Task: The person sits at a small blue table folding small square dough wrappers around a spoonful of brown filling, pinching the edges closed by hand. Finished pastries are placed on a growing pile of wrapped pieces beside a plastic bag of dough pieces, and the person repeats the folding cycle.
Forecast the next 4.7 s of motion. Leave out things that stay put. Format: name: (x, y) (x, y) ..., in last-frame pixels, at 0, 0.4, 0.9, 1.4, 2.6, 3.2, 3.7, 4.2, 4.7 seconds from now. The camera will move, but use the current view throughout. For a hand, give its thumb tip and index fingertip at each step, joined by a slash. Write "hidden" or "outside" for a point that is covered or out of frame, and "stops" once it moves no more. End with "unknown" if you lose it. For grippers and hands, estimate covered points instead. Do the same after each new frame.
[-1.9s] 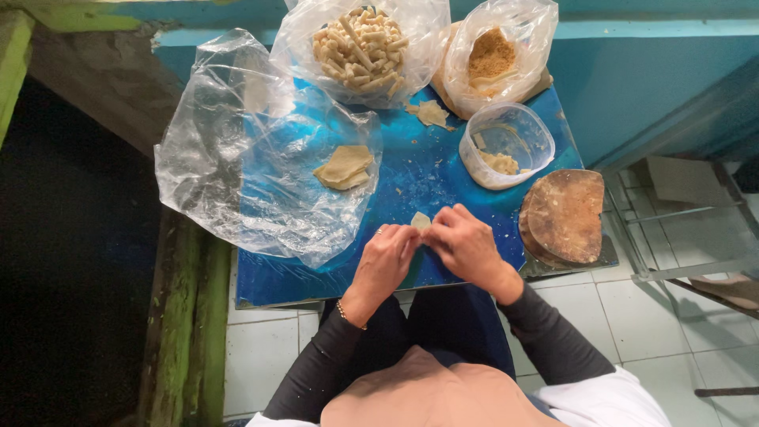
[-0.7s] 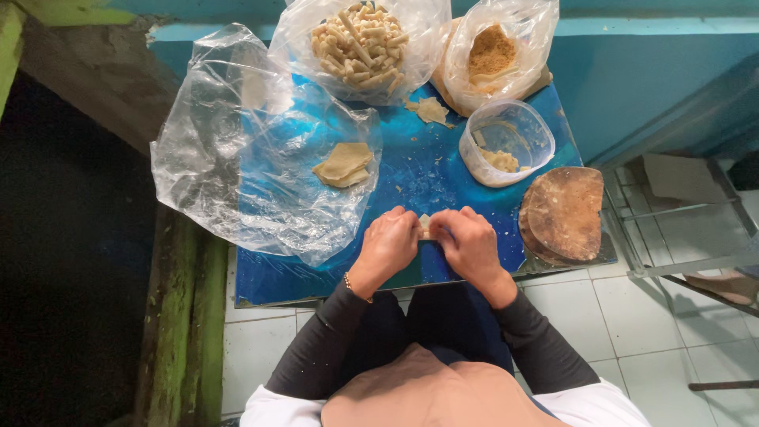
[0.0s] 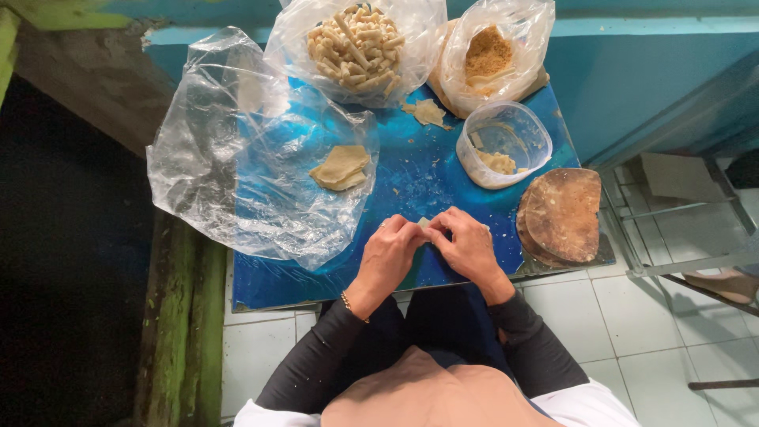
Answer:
small square dough wrapper: (342, 164) (342, 164) (342, 164) (342, 164) (336, 167) (335, 166) (354, 141) (420, 200) (435, 232)
left hand: (423, 239)/(420, 235) (421, 234)/(417, 227) (416, 231)/(419, 219) (421, 219)/(416, 214) (426, 215)/(422, 211) (325, 197)/(327, 185) (335, 198)/(339, 181) (409, 201)/(399, 171) (419, 222)/(427, 195)
right hand: (428, 231)/(432, 230) (429, 235)/(433, 230) (431, 229)/(432, 224) (429, 229)/(429, 210) (357, 172)/(356, 169) (353, 172)/(352, 164) (370, 121)/(368, 123) (443, 201)/(429, 197) (448, 225)/(448, 211)

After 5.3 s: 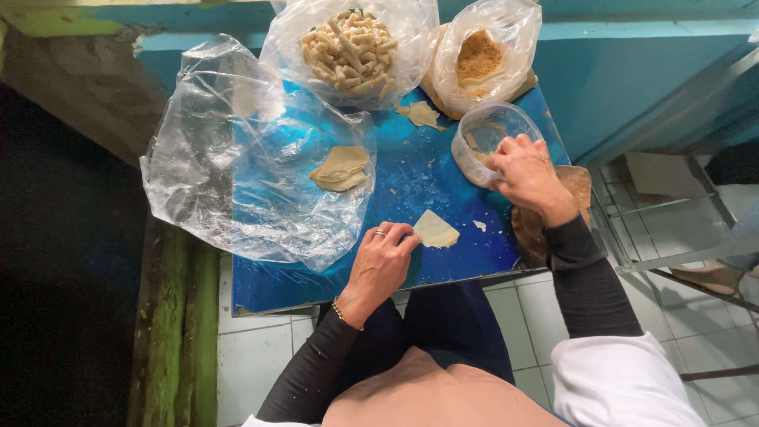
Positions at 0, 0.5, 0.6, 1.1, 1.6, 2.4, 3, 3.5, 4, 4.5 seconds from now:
small pale plastic spoon: (479, 79) (479, 79) (479, 79) (479, 79) (479, 79) (468, 74) (467, 151) (443, 225) (463, 201) (472, 80)
left hand: (405, 250)/(416, 240) (406, 256)/(415, 245) (407, 258)/(415, 245) (407, 256)/(416, 245) (408, 258)/(415, 248) (413, 264)/(416, 252) (406, 244)/(414, 226) (415, 252)/(433, 230) (414, 252)/(424, 230) (409, 246)/(411, 231)
right hand: (494, 184)/(490, 172) (479, 185)/(483, 166) (479, 182)/(479, 163) (459, 215)/(433, 202) (470, 222)/(450, 219) (474, 81)/(470, 81) (488, 146)/(487, 147) (455, 221)/(456, 218) (477, 195)/(476, 191) (482, 64)/(488, 61)

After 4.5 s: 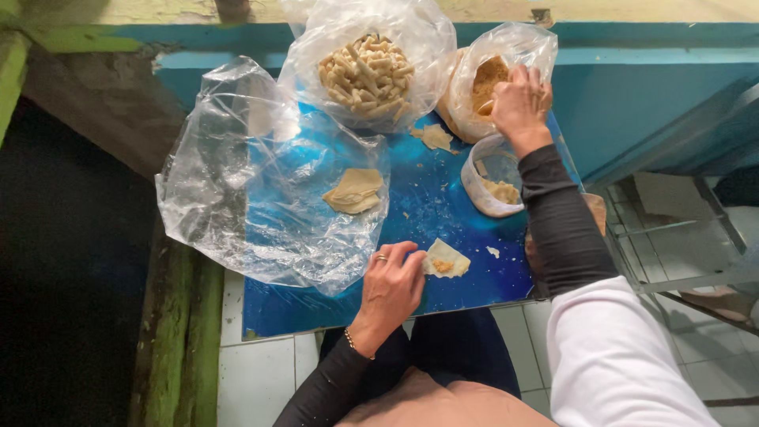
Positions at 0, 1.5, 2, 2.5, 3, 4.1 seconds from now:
small pale plastic spoon: (486, 104) (502, 109) stops
left hand: (420, 270)/(423, 255) (434, 274)/(433, 263) (430, 259)/(430, 256) (431, 256)/(430, 255) (436, 265)/(434, 261) (436, 256)/(431, 246)
right hand: (496, 88)/(502, 86) (447, 281)/(446, 262) (442, 281)/(442, 265) (442, 260)/(444, 254) stops

